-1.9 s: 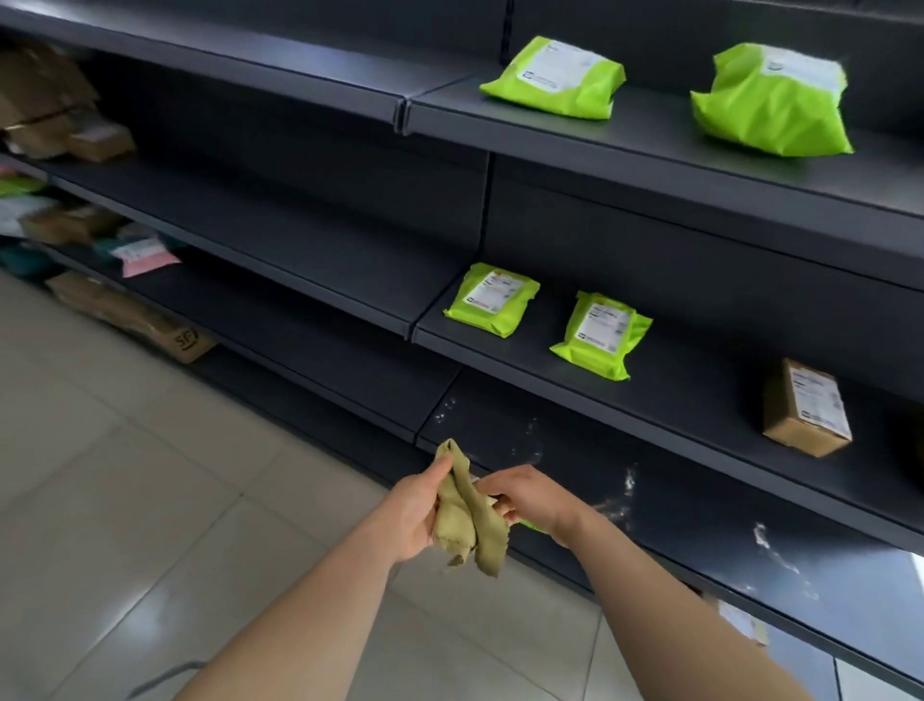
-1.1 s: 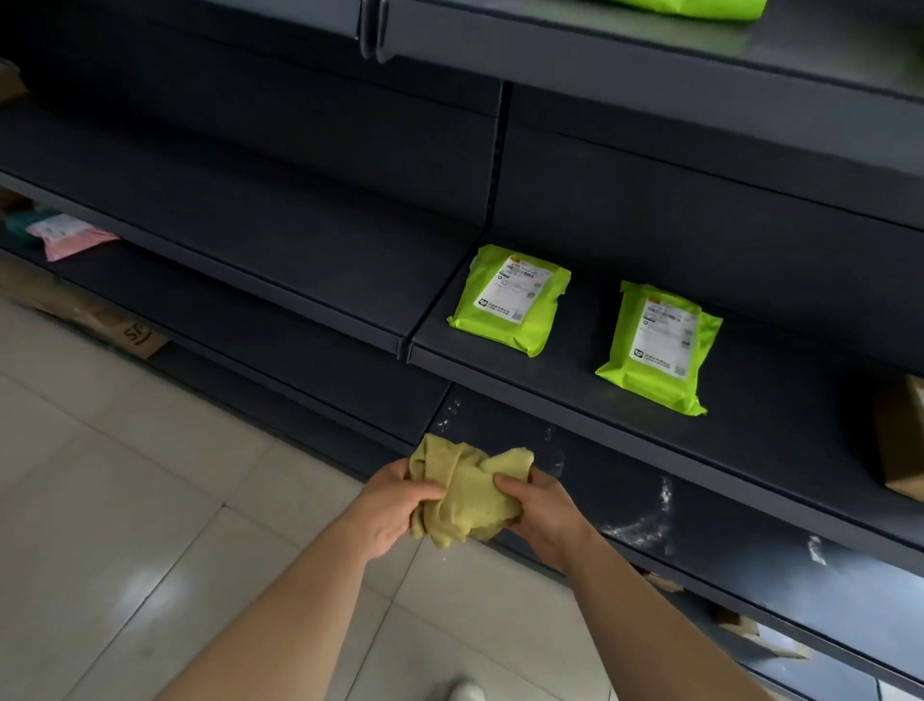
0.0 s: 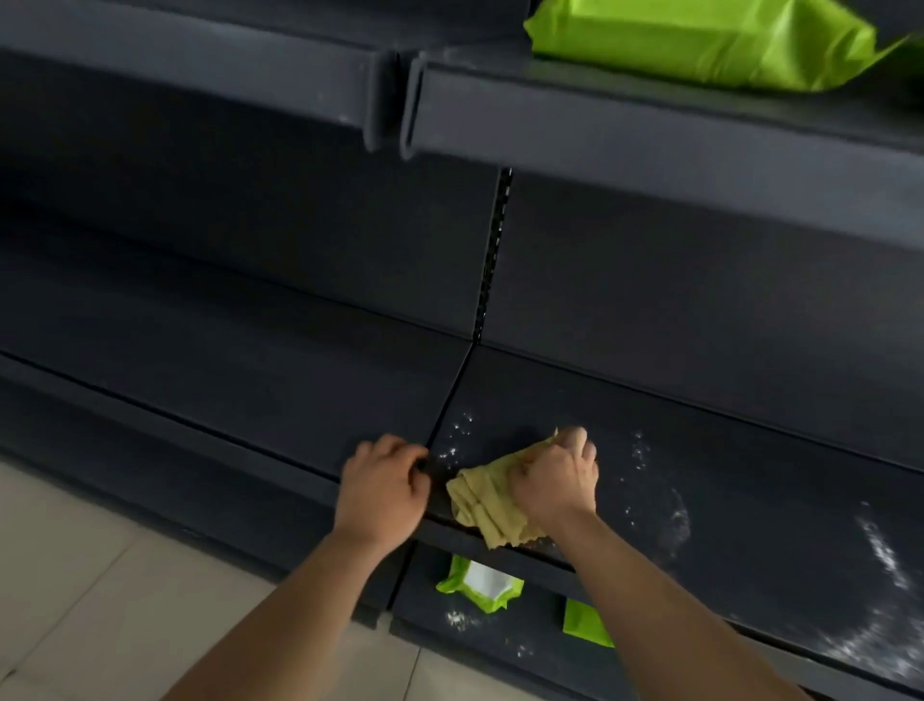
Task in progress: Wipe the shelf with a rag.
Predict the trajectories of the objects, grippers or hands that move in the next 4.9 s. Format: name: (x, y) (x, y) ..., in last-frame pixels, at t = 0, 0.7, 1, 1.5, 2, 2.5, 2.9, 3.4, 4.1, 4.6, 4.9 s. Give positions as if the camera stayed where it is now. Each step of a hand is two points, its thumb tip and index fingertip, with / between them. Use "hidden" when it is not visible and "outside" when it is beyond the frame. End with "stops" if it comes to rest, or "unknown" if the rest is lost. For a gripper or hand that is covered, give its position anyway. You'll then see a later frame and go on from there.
yellow-green rag: (495, 499) (487, 403) (457, 423) (443, 467) (510, 481) (444, 489) (553, 494) (522, 418) (620, 411) (583, 438) (680, 481)
left hand: (422, 468)/(426, 451) (392, 447)/(401, 429) (393, 444)/(399, 426) (392, 445)/(395, 420) (391, 454)/(397, 417) (381, 453)/(388, 417) (448, 442)/(447, 416) (470, 425)/(471, 401) (467, 424)/(472, 401) (466, 426)/(471, 401) (460, 434)/(477, 398)
right hand: (524, 463)/(528, 462) (486, 393)/(472, 379) (453, 423)/(437, 406) (441, 482)/(435, 446) (502, 494)/(499, 454) (455, 514)/(431, 482) (556, 509)/(540, 470) (519, 429)/(509, 399) (615, 424)/(623, 394) (544, 454)/(565, 424) (649, 492)/(674, 465)

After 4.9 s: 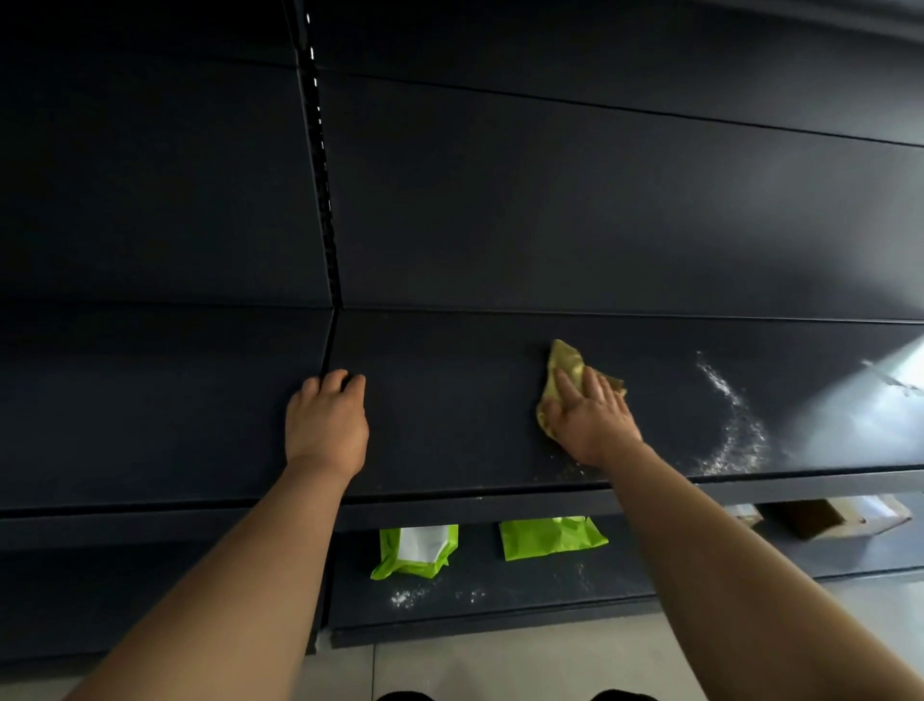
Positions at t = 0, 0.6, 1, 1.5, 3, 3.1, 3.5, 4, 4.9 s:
yellow-green rag: (569, 379) (431, 418) (463, 449) (515, 440) (618, 429) (675, 427) (600, 391) (638, 343) (692, 340)
left hand: (347, 406)/(355, 362) (328, 400)/(345, 376) (362, 432)/(362, 399) (310, 459)/(318, 420) (510, 410)/(505, 390) (513, 409)/(503, 388) stops
right hand: (547, 398)/(560, 368) (395, 459)/(411, 408) (453, 512)/(446, 437) (485, 491)/(498, 425) (627, 472)/(609, 420) (681, 461)/(666, 414) (598, 426)/(585, 384) (633, 375)/(626, 344) (671, 367)/(673, 346)

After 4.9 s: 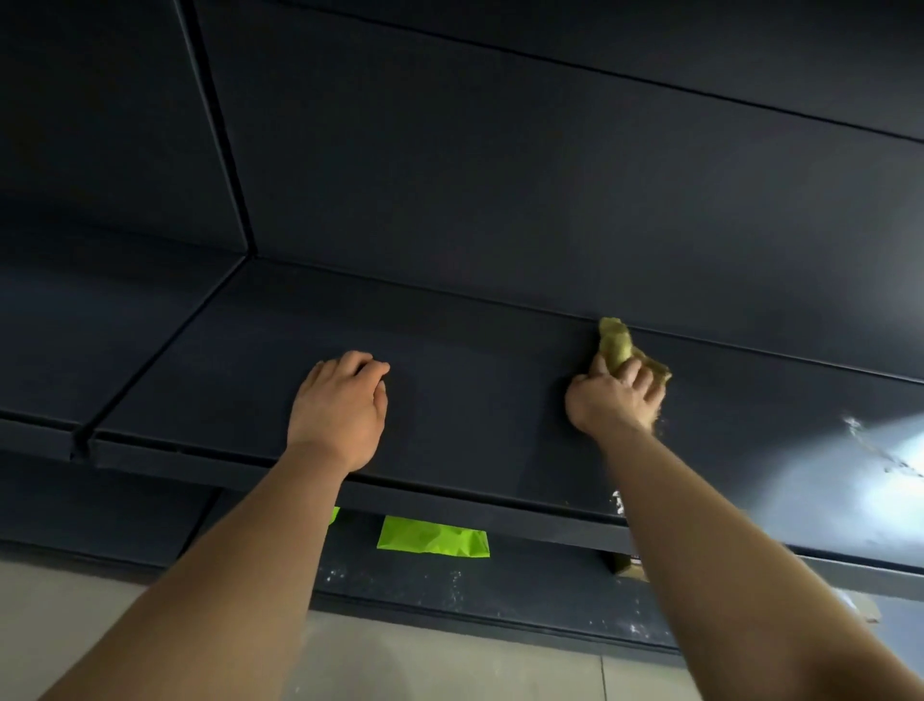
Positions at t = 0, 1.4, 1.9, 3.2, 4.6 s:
yellow-green rag: (622, 353) (743, 484) (519, 445) (879, 471) (865, 401)
left hand: (377, 382)/(382, 363) (454, 419)/(465, 391) (441, 413)/(453, 384) (685, 438)/(669, 413) (681, 436)/(667, 405)
right hand: (587, 379)/(605, 357) (707, 516)/(724, 479) (500, 506)/(505, 448) (838, 499)/(838, 462) (842, 428)/(833, 409)

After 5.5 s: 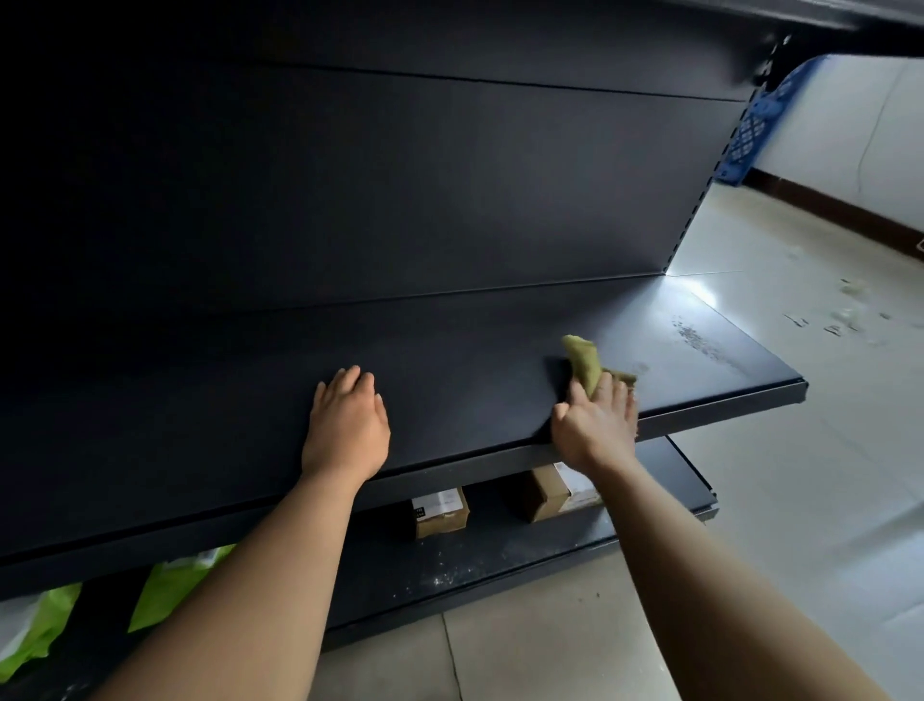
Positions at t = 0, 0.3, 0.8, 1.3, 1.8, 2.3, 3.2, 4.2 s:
yellow-green rag: (589, 369) (457, 393) (498, 393) (563, 384) (650, 356) (574, 346) (589, 362) (543, 341)
left hand: (372, 389)/(366, 368) (350, 393)/(362, 371) (330, 405)/(348, 381) (375, 395)/(376, 376) (507, 373)/(502, 360) (476, 370)/(479, 346) (483, 379)/(479, 345) (507, 346)/(498, 320)
right hand: (564, 402)/(575, 378) (423, 444)/(445, 394) (491, 449)/(496, 392) (595, 381)/(597, 359) (645, 381)/(638, 357) (571, 376)/(555, 344) (584, 394)/(568, 366) (568, 360)/(538, 355)

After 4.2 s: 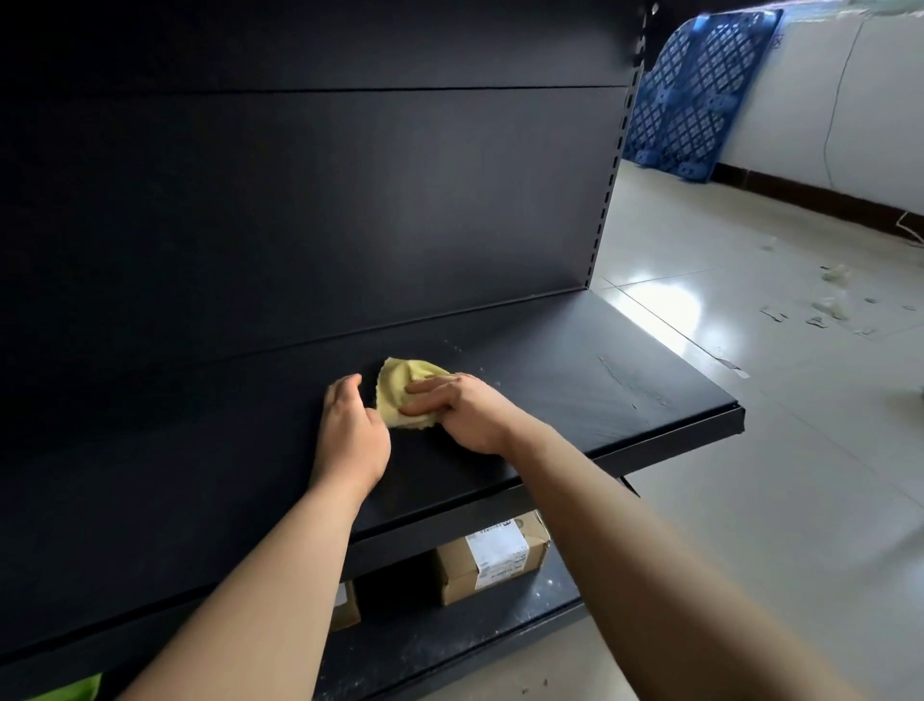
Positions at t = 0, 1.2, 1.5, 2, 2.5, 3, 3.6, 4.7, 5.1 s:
yellow-green rag: (409, 392) (495, 330) (617, 345) (631, 372) (676, 379) (639, 379) (659, 420) (522, 322) (584, 293)
left hand: (356, 404)/(351, 371) (403, 399)/(396, 371) (405, 397)/(408, 373) (490, 409)/(505, 388) (498, 405)/(506, 388) (492, 408)/(497, 384) (489, 411)/(499, 385) (498, 381)/(496, 357) (497, 377)/(495, 353)
right hand: (440, 412)/(405, 408) (481, 355)/(478, 331) (592, 370)/(598, 341) (618, 402)/(613, 370) (663, 412)/(658, 377) (624, 406)/(611, 383) (676, 470)/(661, 451) (518, 345)/(503, 326) (572, 314)/(564, 296)

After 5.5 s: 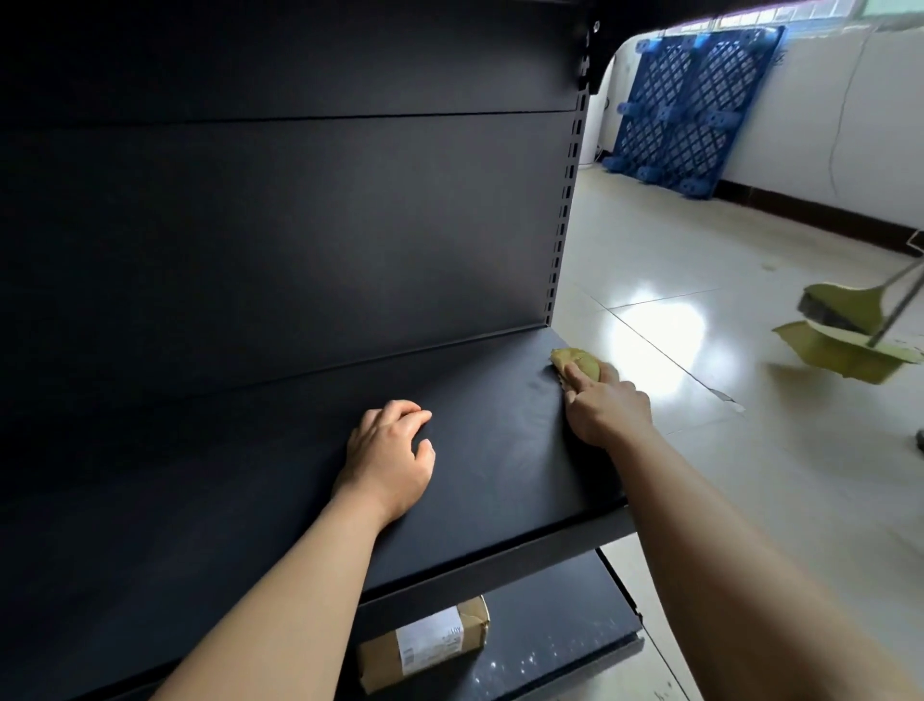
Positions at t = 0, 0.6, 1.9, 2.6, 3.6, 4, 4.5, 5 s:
yellow-green rag: (576, 366) (618, 444) (139, 519) outside (350, 479) (436, 507) (598, 407) hidden
left hand: (424, 433)/(427, 405) (400, 486)/(403, 452) outside outside (322, 474)/(329, 460) (389, 500)/(392, 497) (563, 363)/(575, 402) unknown
right hand: (571, 385)/(566, 363) (576, 473)/(585, 433) (112, 588)/(109, 532) outside (360, 511)/(344, 500) (475, 532)/(477, 485) (645, 327)/(666, 448) unknown

